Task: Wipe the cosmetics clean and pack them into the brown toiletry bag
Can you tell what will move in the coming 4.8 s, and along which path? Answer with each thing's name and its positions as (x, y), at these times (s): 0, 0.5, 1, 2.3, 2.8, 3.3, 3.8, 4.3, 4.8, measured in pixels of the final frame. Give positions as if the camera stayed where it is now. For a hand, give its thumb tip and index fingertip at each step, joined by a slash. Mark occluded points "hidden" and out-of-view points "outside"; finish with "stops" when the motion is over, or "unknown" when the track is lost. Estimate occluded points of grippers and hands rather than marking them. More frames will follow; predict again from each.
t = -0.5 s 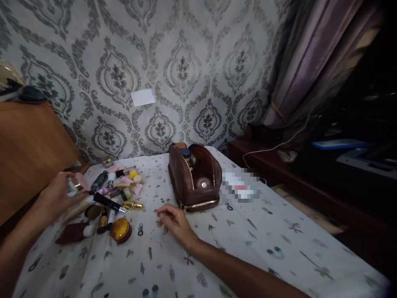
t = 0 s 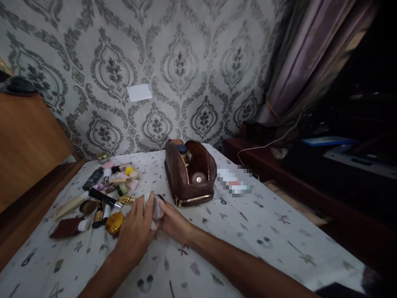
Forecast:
round pink compact: (158, 209) (142, 214) (134, 212) (135, 205) (134, 210) (135, 212) (136, 209) (138, 208) (134, 208)
white wipe: (151, 209) (148, 217) (145, 215) (140, 210) (140, 211) (138, 212) (137, 214) (135, 212) (139, 212)
left hand: (152, 216)/(153, 194) (162, 226)/(149, 193) (157, 222)/(146, 192) (151, 214)/(140, 191) (154, 220)/(141, 190) (151, 216)/(144, 193) (152, 217)/(144, 195) (150, 213)/(143, 197) (155, 218)/(145, 195)
right hand: (158, 200)/(149, 202) (150, 212)/(146, 207) (156, 199)/(148, 202) (159, 197)/(153, 193) (154, 208)/(151, 196) (154, 205)/(153, 208) (153, 207)/(151, 208) (156, 202)/(154, 208) (153, 204)/(150, 207)

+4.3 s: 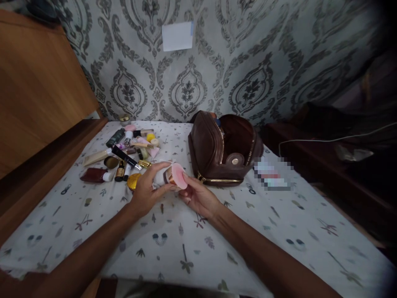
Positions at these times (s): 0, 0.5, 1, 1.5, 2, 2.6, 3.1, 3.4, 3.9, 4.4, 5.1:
white wipe: (160, 178) (164, 179) (159, 176) (161, 179) (163, 179) (156, 176) (156, 171) (159, 172) (162, 173) (169, 178) (160, 171)
left hand: (176, 183)/(169, 165) (179, 189)/(172, 163) (170, 179)/(169, 165) (177, 187)/(170, 163) (178, 189)/(173, 164) (169, 177)/(166, 165) (171, 178)/(163, 159) (173, 179)/(164, 162) (172, 179)/(165, 163) (178, 189)/(176, 166) (168, 175)/(165, 163)
right hand: (183, 174)/(178, 179) (180, 175)/(174, 176) (181, 176)/(176, 174) (181, 173)/(174, 177) (179, 176)/(173, 183) (179, 175)/(174, 179) (186, 166)/(170, 172) (188, 167)/(176, 167) (186, 171)/(187, 158) (180, 177)/(180, 160) (188, 171)/(186, 167)

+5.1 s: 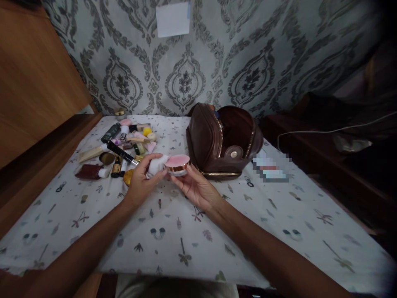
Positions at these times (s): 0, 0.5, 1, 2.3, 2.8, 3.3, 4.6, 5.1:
round pink compact: (178, 164) (180, 166) (183, 165) (180, 166) (212, 133) (231, 111) hidden hidden
white wipe: (157, 166) (163, 171) (163, 168) (166, 166) (171, 176) (182, 182) (185, 190) (184, 190)
left hand: (165, 169)/(161, 158) (168, 176)/(170, 163) (165, 174)/(168, 158) (161, 173)/(169, 160) (165, 183)/(171, 170) (171, 188)/(178, 177) (175, 194)/(185, 186) (175, 195)/(186, 188)
right hand: (185, 165)/(184, 161) (181, 168)/(181, 160) (193, 158)/(177, 161) (188, 163)/(179, 161) (222, 129)/(212, 131) (238, 100)/(238, 101) (221, 137)/(224, 130) (231, 138)/(225, 134)

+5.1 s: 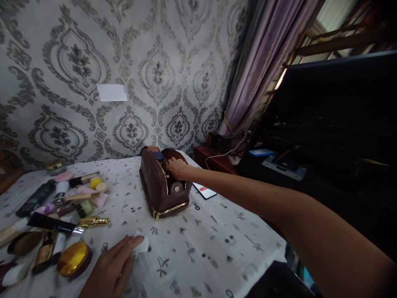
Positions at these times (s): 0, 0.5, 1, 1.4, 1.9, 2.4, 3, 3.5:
right hand: (173, 174)/(169, 171) (167, 180)/(162, 179) (175, 180)/(171, 176) (175, 176)/(169, 173) (173, 177)/(166, 172) (174, 172)/(168, 170) (173, 171)/(168, 169) (164, 174)/(163, 169)

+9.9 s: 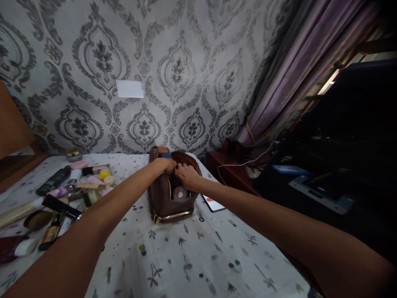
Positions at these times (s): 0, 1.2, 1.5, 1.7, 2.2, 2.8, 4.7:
left hand: (173, 177)/(173, 173) (172, 177)/(172, 174) (175, 176)/(174, 173) (172, 178)/(171, 174) (174, 176)/(173, 172) (145, 142)/(149, 137) unknown
right hand: (181, 178)/(176, 172) (181, 175)/(177, 169) (179, 176)/(177, 173) (179, 178)/(177, 176) (178, 181)/(176, 176) (163, 169)/(159, 168) unknown

